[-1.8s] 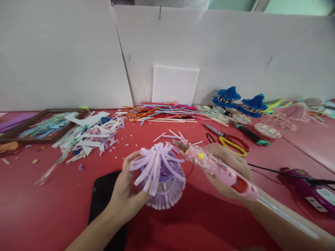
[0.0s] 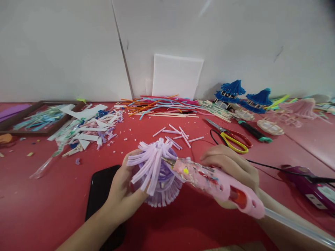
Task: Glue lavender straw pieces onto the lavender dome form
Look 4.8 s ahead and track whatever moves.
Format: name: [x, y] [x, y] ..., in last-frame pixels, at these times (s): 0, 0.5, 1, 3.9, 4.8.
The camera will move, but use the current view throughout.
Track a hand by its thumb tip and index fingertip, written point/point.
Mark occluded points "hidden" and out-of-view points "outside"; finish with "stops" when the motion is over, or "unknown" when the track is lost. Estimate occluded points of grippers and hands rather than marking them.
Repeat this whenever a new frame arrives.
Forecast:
lavender dome form: [157, 172] [156, 172] [156, 172] [149, 164] [152, 162]
pink hot glue gun: [216, 183] [218, 186] [218, 193] [215, 182] [230, 154]
left hand: [155, 182]/[151, 157] [154, 180]/[151, 152] [152, 180]/[148, 153] [146, 170]/[141, 157] [148, 171]/[138, 152]
right hand: [212, 170]/[204, 169] [215, 172]/[208, 174] [218, 184]/[209, 180] [217, 173]/[210, 172] [238, 158]/[227, 146]

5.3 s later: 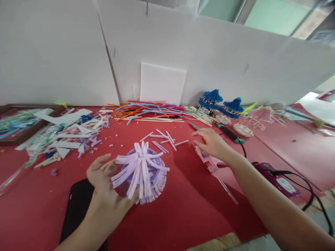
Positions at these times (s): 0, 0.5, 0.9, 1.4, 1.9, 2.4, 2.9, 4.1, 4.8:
lavender straw piece: [182, 143] [179, 132] [175, 121] [155, 181] [164, 193] [150, 168] [151, 171] [152, 181] [152, 184]
right hand: [197, 141]/[193, 137] [186, 135]/[186, 138] [160, 132]/[165, 130] [168, 188]/[168, 195] [176, 195]/[180, 208] [169, 186]/[160, 187] [164, 182]/[157, 187] [160, 200]/[155, 186] [142, 160]/[132, 154]

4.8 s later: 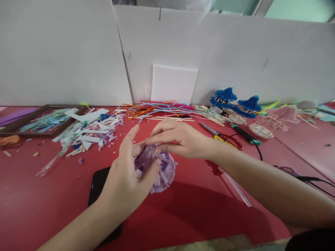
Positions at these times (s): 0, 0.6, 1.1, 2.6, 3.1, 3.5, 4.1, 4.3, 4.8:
pink hot glue gun: [220, 161] [220, 161] [220, 161] [220, 161] [220, 161] [218, 157] [199, 172] [198, 171] [201, 170]
left hand: [157, 157]/[139, 126] [155, 158]/[140, 127] [150, 159]/[144, 135] [157, 158]/[147, 135] [156, 158]/[148, 136] [154, 157]/[155, 141] stops
right hand: [154, 152]/[145, 146] [153, 142]/[145, 144] [230, 151]/[216, 141] [167, 179]/[166, 185] [223, 150]/[213, 139] [228, 153]/[222, 154] [204, 165]/[193, 159] [204, 165]/[194, 160] [204, 167]/[199, 166]

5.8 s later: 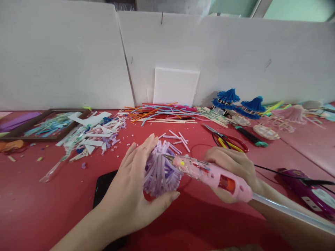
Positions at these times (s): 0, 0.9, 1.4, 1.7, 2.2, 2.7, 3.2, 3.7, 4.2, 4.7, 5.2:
pink hot glue gun: [211, 175] [223, 165] stops
lavender straw piece: [183, 138] [183, 138] [183, 138] [183, 138] [183, 138] [183, 138] [183, 138] [183, 138] [180, 131] hidden [188, 145]
left hand: [169, 185]/[158, 141] [158, 184]/[150, 146] [159, 183]/[152, 146] [162, 185]/[153, 146] [158, 189]/[153, 170] [147, 182]/[154, 187] [160, 164]/[151, 139] [152, 159]/[151, 132] [146, 97]/[156, 89] [187, 151]/[191, 157] [170, 147]/[179, 157]
right hand: [209, 169]/[208, 172] [222, 168]/[209, 162] [170, 181]/[168, 187] [188, 169]/[178, 174] [173, 183]/[171, 185] [168, 185]/[173, 192] [195, 132]/[190, 130] [186, 139]/[186, 136] [177, 130]/[179, 127] [200, 144]/[197, 149] [188, 156]/[194, 155]

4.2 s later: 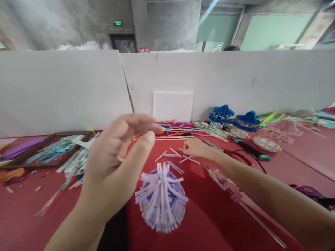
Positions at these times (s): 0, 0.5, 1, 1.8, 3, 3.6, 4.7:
lavender straw piece: [182, 150] hidden [186, 182] hidden hidden hidden [178, 195]
left hand: [147, 131]/[156, 124] [188, 181]/[193, 187] [172, 174]/[181, 184] [187, 176]/[195, 183] [168, 167]/[171, 181] [164, 165]/[173, 182] [158, 189]/[158, 165]
right hand: [179, 148]/[180, 144] [200, 172]/[196, 180] [190, 182]/[195, 182] [197, 187]/[195, 177] [199, 204]/[199, 200] [205, 181]/[210, 185] [192, 203]/[193, 212]

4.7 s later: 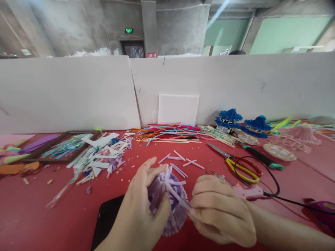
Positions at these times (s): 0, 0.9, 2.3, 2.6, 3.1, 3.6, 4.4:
left hand: [160, 190]/[161, 167] [158, 192]/[158, 165] [165, 185]/[166, 165] [164, 185]/[166, 165] [167, 186]/[168, 165] [168, 183]/[168, 163] [169, 184]/[166, 162]
right hand: [194, 207]/[195, 216] [191, 208]/[193, 221] [188, 209]/[183, 213] [189, 211]/[179, 210] [192, 208]/[180, 210] [188, 212]/[180, 209] [186, 205]/[181, 207]

